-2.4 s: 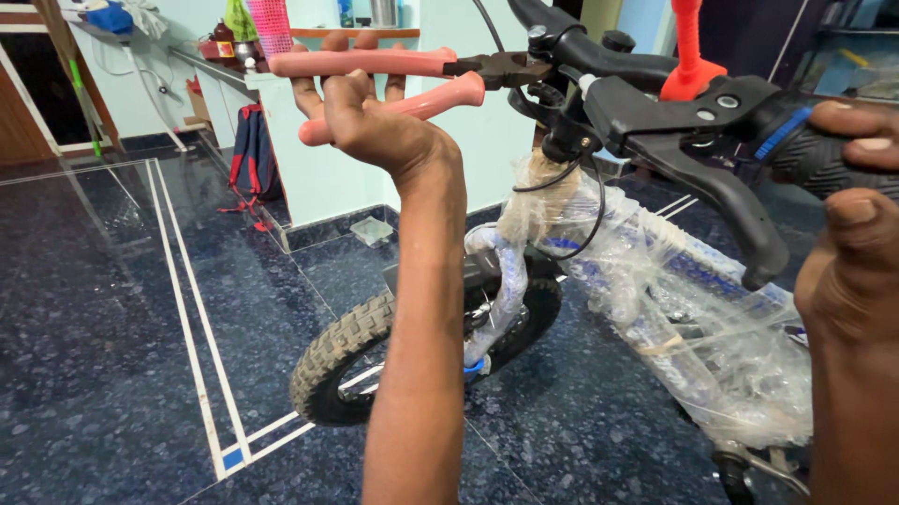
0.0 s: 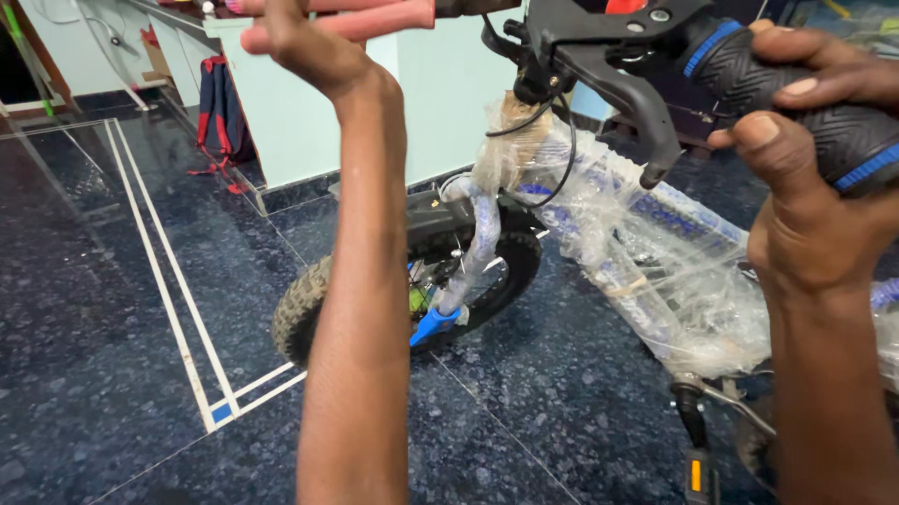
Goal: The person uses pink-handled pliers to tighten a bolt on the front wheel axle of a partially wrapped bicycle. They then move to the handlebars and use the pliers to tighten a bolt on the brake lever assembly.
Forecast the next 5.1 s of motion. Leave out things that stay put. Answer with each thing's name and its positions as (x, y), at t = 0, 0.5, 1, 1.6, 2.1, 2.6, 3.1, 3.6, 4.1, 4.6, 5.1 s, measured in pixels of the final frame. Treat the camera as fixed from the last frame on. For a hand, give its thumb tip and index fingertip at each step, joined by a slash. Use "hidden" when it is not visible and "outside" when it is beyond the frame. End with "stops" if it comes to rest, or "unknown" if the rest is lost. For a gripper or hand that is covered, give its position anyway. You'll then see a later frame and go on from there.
pink-handled pliers: hidden (415, 29) (416, 204) (362, 264) (350, 250) (397, 255) (463, 213) (478, 163) (487, 129) (478, 116) (469, 100)
plastic-wrapped blue bicycle: (618, 231) (614, 240) (606, 249) (635, 258) stops
small metal hex key: hidden hidden hidden (650, 134) hidden hidden hidden (497, 159) (503, 159) hidden hidden
right hand: (741, 131)/(789, 108) (727, 140)/(781, 114) (724, 149)/(777, 125) (611, 172)/(649, 154) (391, 253)/(382, 252) (400, 233)/(384, 244) (464, 214)/(455, 208) (483, 168)/(487, 147) (506, 129)/(514, 111) (505, 103)/(514, 91) (499, 84)/(508, 77)

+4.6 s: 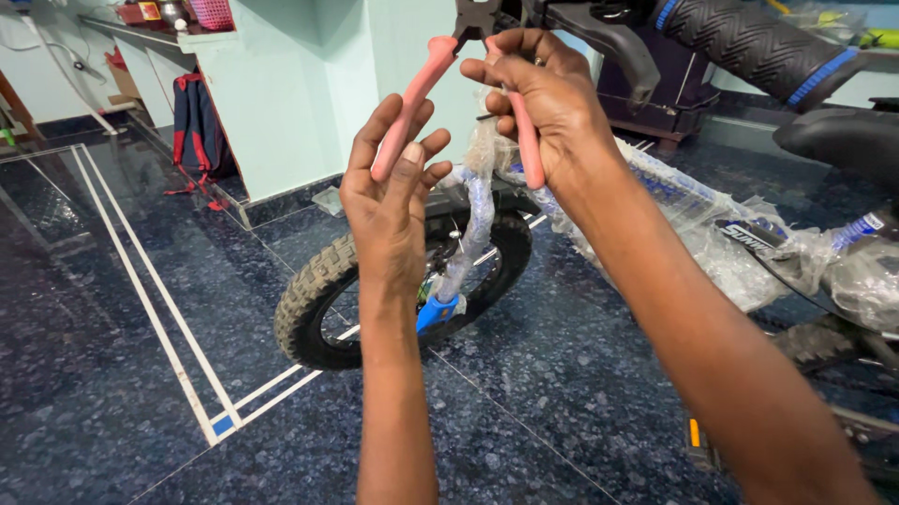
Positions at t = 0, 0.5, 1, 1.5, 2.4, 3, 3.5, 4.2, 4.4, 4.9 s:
pink-handled pliers: (469, 70) (460, 55) (453, 48) (447, 43) (436, 32) (440, 15) (429, 11) (416, 32) (406, 27) (400, 1)
small metal hex key: hidden hidden hidden hidden hidden hidden hidden (431, 101) (423, 94) (408, 79)
left hand: (416, 147)/(396, 100) (439, 150)/(348, 90) (484, 150)/(355, 83) (482, 146)/(345, 84) (456, 83)/(321, 57) (470, 77)/(285, 35) (465, 33)/outside (302, 45)/(296, 39) (286, 31)/(280, 24) outside
right hand: (493, 58)/(500, 47) (485, 42)/(493, 36) (472, 33)/(481, 27) (471, 24)/(477, 26) (480, 22)/(455, 16) (501, 6)/outside outside (451, 31)/(439, 32) (445, 23)/(436, 24) (439, 8)/(436, 2)

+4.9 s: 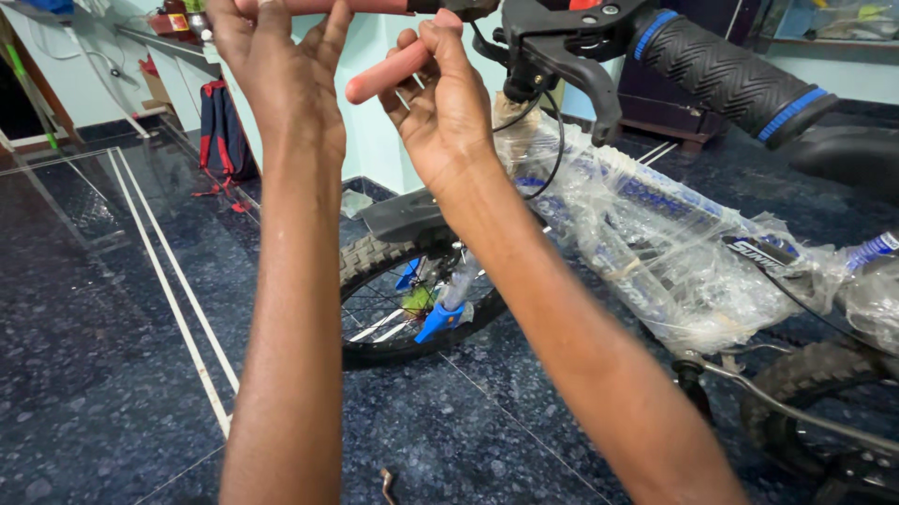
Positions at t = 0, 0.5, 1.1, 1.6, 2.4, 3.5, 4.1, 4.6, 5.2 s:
pink-handled pliers: (393, 25) (382, 26) (394, 27) (383, 34) (417, 37) (445, 72) (493, 67) (426, 81) (423, 82)
plastic-wrapped blue bicycle: (618, 217) (618, 217) (618, 217) (618, 217) (604, 220) (589, 217) (602, 219) (596, 226) (582, 226)
left hand: outside (372, 70)/outside (418, 51)/(242, 4) (418, 33)/outside (464, 45)/(293, 46) (516, 113)/(363, 131) (595, 105)/(441, 109) (435, 121)/(318, 137) (441, 143)/(332, 141)
right hand: (430, 31)/(429, 23) (429, 21)/(425, 15) (436, 14)/(418, 31) (554, 114)/(572, 85) (686, 65)/(725, 35) (686, 66)/(728, 40) (687, 70)/(726, 43) (686, 71)/(731, 42) (687, 72)/(735, 39)

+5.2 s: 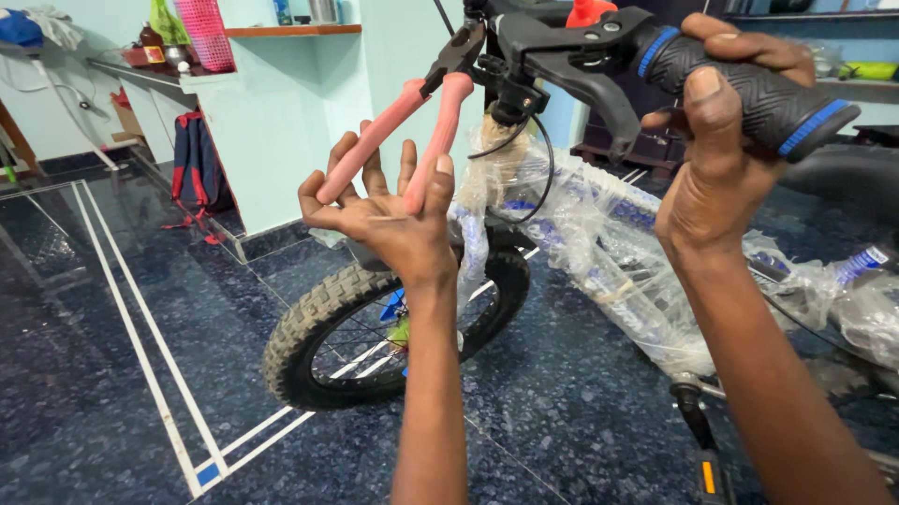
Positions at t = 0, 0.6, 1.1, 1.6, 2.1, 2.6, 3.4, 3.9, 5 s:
pink-handled pliers: (421, 101) (391, 223) (346, 235) (360, 175) (343, 52) (382, 60) (361, 84) (361, 76) (354, 98)
left hand: (442, 162)/(324, 163) (407, 198)/(358, 163) (312, 242)/(284, 159) (324, 171)/(284, 117) (254, 57)/(163, 35) (307, 110)/(288, 82) (275, 143)/(260, 102) (280, 137)/(255, 97) (305, 127)/(225, 101)
right hand: (700, 84)/(742, 53) (461, 193)/(439, 213) (382, 274)/(354, 231) (398, 174)/(399, 147) unknown

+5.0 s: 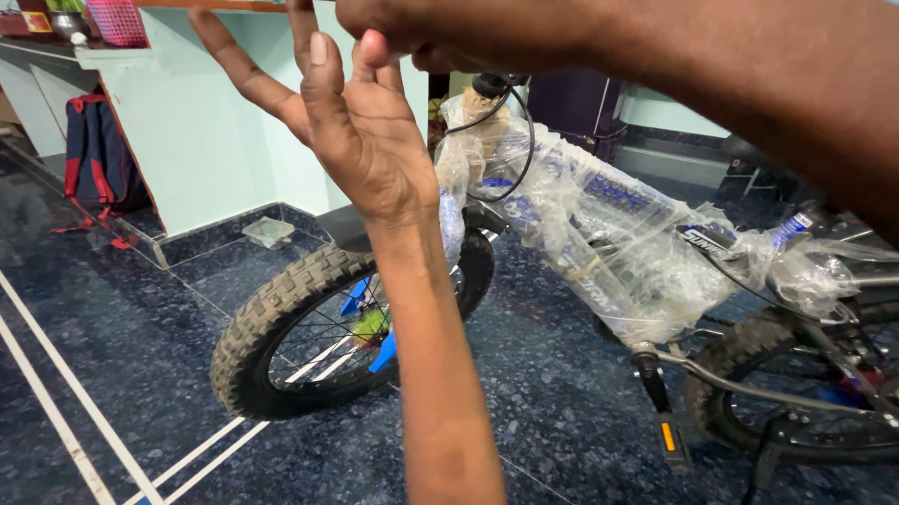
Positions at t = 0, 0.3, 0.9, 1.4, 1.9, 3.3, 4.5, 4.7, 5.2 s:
pink-handled pliers: (374, 39) (354, 16) (374, 29) (371, 12) outside outside (475, 33) (481, 35) (500, 44)
plastic-wrapped blue bicycle: (576, 222) (576, 222) (576, 222) (576, 222) (576, 222) (576, 222) (600, 213) (604, 214) (608, 212)
left hand: (328, 62)/(214, 33) (318, 64)/(228, 31) (276, 73)/(280, 26) (246, 34)/outside outside outside (533, 65)/(372, 64) (543, 76)/(389, 77) (571, 87)/(431, 89)
right hand: (373, 37)/(404, 45) (375, 37)/(403, 42) (386, 38)/(402, 38) (397, 67)/(391, 47) (426, 58)/(446, 11) (443, 27)/(450, 4) outside outside outside

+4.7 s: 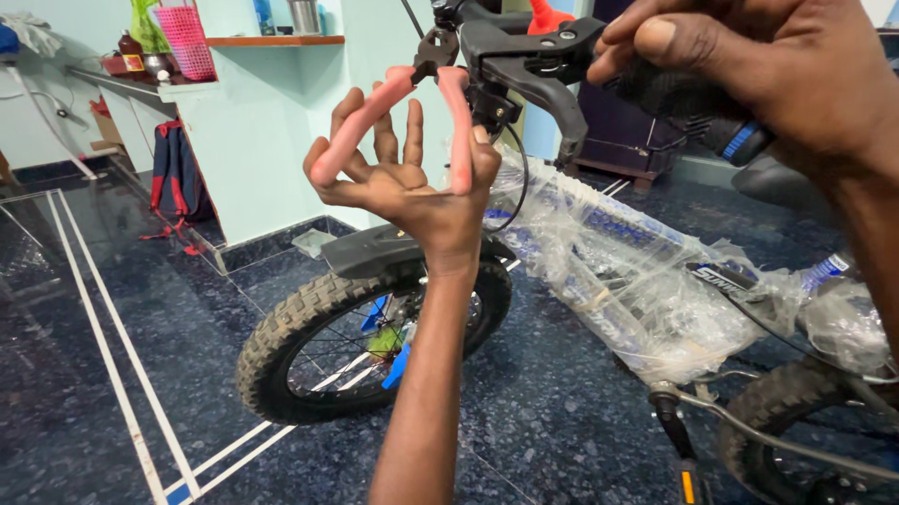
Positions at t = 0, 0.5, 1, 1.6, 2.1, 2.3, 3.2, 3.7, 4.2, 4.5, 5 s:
pink-handled pliers: (419, 98) (443, 103) (400, 100) (409, 97) (397, 91) (405, 94) (351, 205) (294, 268) (279, 286) (314, 304) (402, 308)
left hand: (484, 132)/(336, 139) (522, 138)/(376, 147) (434, 129)/(298, 130) (452, 131)/(302, 125) (419, 104)/(278, 109) (455, 112)/(298, 105) (417, 205)/(355, 187) (320, 277)/(309, 256) (134, 343)/(200, 300) (225, 299)/(270, 313) (302, 296)/(312, 321)
right hand: (654, 35)/(628, 31) (659, 23)/(625, 33) (659, 30)/(626, 39) (649, 50)/(620, 50) (538, 155)/(535, 126) (470, 246)/(451, 222) (366, 243)/(341, 212) (305, 322)/(274, 301) (334, 302)/(316, 325) (332, 292)/(300, 297) (412, 345)/(399, 342)

